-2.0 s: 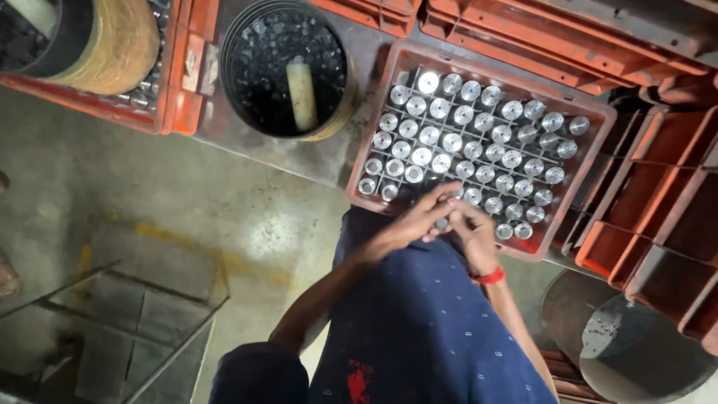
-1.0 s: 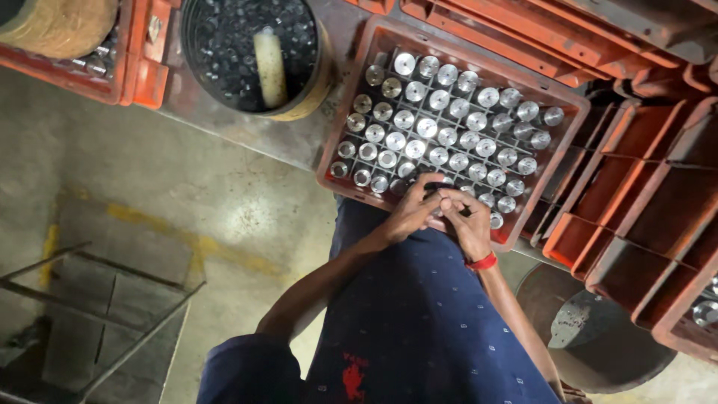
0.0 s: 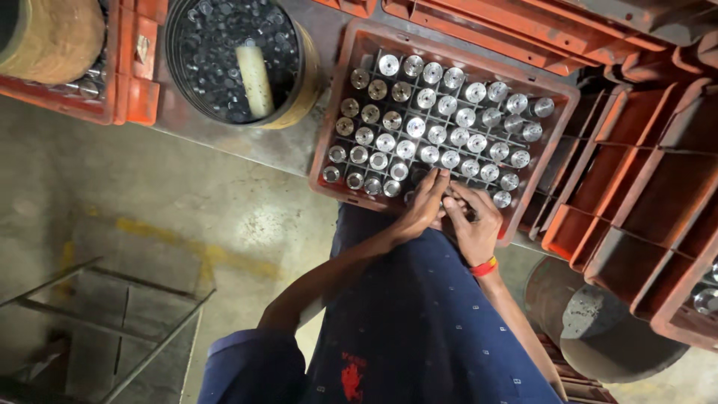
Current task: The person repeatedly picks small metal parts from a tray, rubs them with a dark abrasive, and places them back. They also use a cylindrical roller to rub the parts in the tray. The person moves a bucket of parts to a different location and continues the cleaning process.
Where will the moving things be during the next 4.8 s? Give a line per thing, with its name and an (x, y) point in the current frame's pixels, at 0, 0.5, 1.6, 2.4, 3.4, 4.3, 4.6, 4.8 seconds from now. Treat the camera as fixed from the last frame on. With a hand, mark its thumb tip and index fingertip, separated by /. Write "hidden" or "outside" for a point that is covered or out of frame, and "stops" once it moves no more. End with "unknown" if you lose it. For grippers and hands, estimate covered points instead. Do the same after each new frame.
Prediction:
handful of small dark caps: (439, 209) (409, 205) (442, 221) (412, 201) (365, 176) (374, 193) (380, 170) (388, 184)
left hand: (444, 170)/(452, 179) (415, 179)/(421, 190) (455, 210)/(464, 191) (419, 199)/(426, 190) (356, 158)/(362, 158) (367, 172)/(374, 171) (385, 166)/(383, 154) (392, 171)/(391, 167)
right hand: (447, 203)/(453, 186) (477, 201)/(481, 193) (469, 215)/(465, 211) (505, 196)/(510, 191) (390, 133)/(399, 132) (395, 120)/(397, 116) (405, 141)/(401, 131) (400, 171)/(398, 162)

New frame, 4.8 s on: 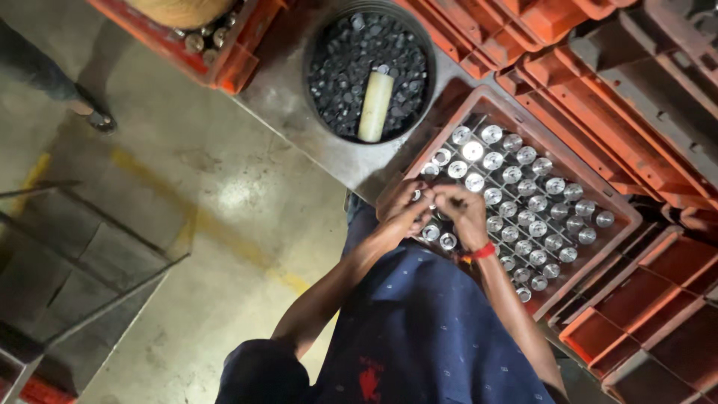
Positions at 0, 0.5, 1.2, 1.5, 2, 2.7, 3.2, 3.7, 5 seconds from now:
handful of small dark caps: (418, 206) (408, 205) (403, 199) (406, 204) (414, 218) (402, 173) (414, 178) (400, 186) (411, 182)
left hand: (428, 196)/(426, 191) (412, 180)/(416, 184) (401, 188)/(408, 185) (406, 186)/(409, 189) (410, 190)/(412, 188) (408, 154)/(414, 159) (426, 167)/(429, 167) (406, 174)/(413, 173) (422, 181)/(424, 167)
right hand: (433, 198)/(433, 188) (464, 128)/(463, 122) (442, 179)/(444, 175) (437, 167)/(444, 161) (418, 214)/(420, 206) (442, 128)/(450, 125) (425, 164)/(421, 155) (452, 133)/(454, 132) (459, 152)/(454, 154)

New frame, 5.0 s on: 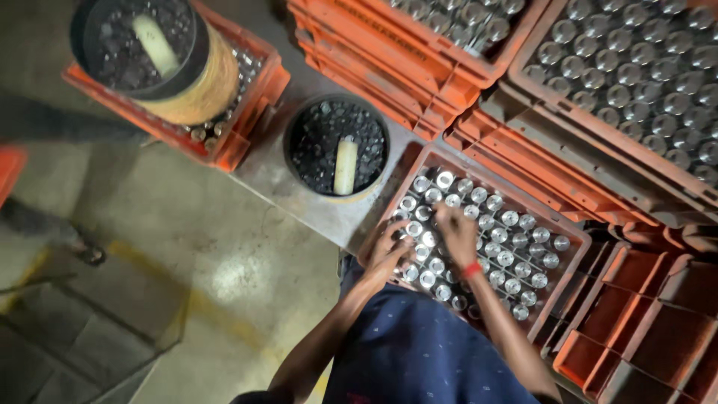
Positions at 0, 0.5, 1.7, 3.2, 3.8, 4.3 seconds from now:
handful of small dark caps: (399, 242) (375, 263) hidden hidden hidden hidden
handful of small dark caps: hidden hidden hidden (332, 190) (415, 282) (391, 271)
left hand: (409, 241)/(410, 227) (383, 255)/(385, 251) (182, 74)/(175, 61) (336, 203)/(337, 188) (413, 261)/(419, 267) (383, 255)/(389, 260)
right hand: (438, 209)/(434, 211) (429, 244)/(430, 241) (485, 288)/(488, 284) (440, 271)/(442, 262) (430, 279)/(431, 267) (438, 257)/(438, 251)

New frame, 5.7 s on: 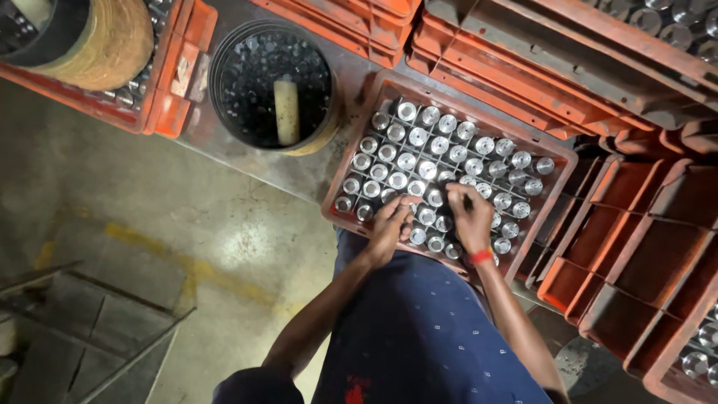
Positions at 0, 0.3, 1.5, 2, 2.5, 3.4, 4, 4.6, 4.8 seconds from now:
handful of small dark caps: (404, 221) (410, 230) (407, 241) (408, 237) (414, 233) hidden hidden hidden hidden
handful of small dark caps: hidden hidden hidden hidden hidden hidden hidden (130, 64) (377, 196)
left hand: (409, 204)/(420, 200) (419, 218)/(423, 217) (407, 224)/(411, 223) (413, 221)/(422, 223) (426, 231)/(429, 227) (56, 18)/(54, 0) outside (124, 51)/(143, 51) (395, 192)/(398, 179)
right hand: (447, 193)/(444, 188) (442, 223)/(443, 214) (468, 213)/(468, 212) (469, 207)/(472, 199) (486, 223)/(489, 221) (525, 227)/(533, 220) (535, 237)/(549, 232) (525, 227)/(542, 225) (480, 225)/(479, 219)

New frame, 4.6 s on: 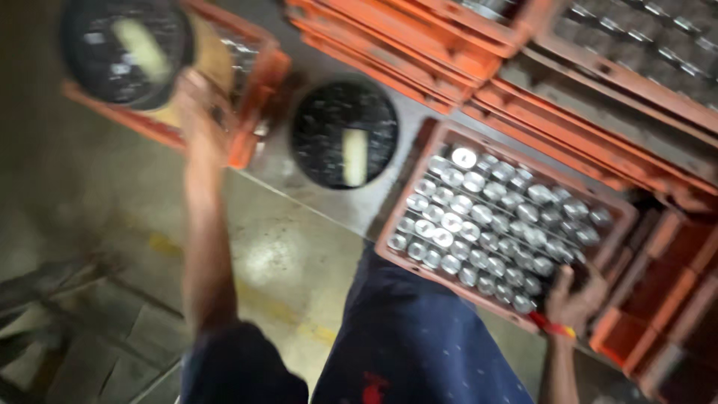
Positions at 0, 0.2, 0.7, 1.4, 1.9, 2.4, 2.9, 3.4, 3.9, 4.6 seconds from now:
handful of small dark caps: (202, 95) (415, 224) (437, 262) (451, 269) (422, 261) (421, 254) (446, 260) (422, 255) (431, 250) (430, 249)
left hand: (199, 84)/(214, 84) (432, 221)/(436, 208) (439, 247)/(450, 254) (466, 260)/(474, 245) (427, 241)/(438, 242) (421, 232)/(430, 231) (448, 253)/(451, 245) (424, 233)/(432, 239) (438, 238)/(444, 226) (431, 224)/(439, 235)
right hand: (565, 264)/(583, 264) (518, 260)/(517, 253) (532, 275)/(535, 273) (556, 259)/(554, 259) (468, 240)/(474, 225) (461, 197)/(461, 189) (450, 264)/(453, 252) (472, 208)/(476, 204) (473, 224)/(469, 220) (480, 208)/(486, 205)

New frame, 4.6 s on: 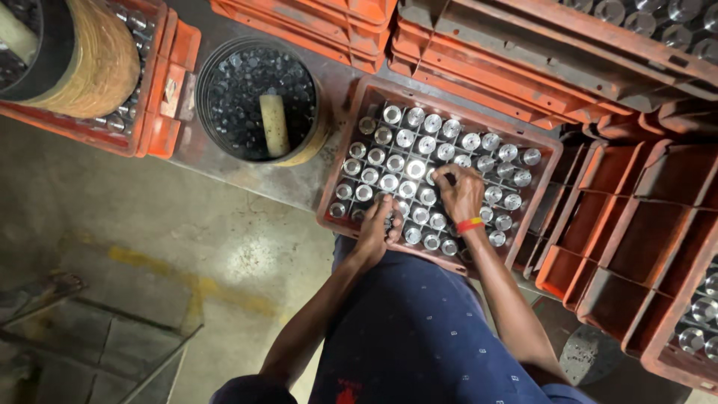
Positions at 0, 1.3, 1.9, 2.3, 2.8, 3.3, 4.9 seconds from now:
handful of small dark caps: (389, 222) (409, 234) (409, 225) (410, 226) (416, 235) (413, 235) hidden
left hand: (387, 196)/(397, 207) (401, 203)/(419, 209) (415, 213)/(418, 209) (409, 211)/(421, 213) (420, 218)/(427, 220) (413, 213)/(426, 217) (171, 139)/(165, 137)
right hand: (435, 174)/(440, 171) (434, 219)/(436, 214) (463, 191)/(464, 187) (491, 200)/(492, 199) (489, 186)/(490, 185) (482, 211)/(488, 202) (464, 146)/(473, 144)

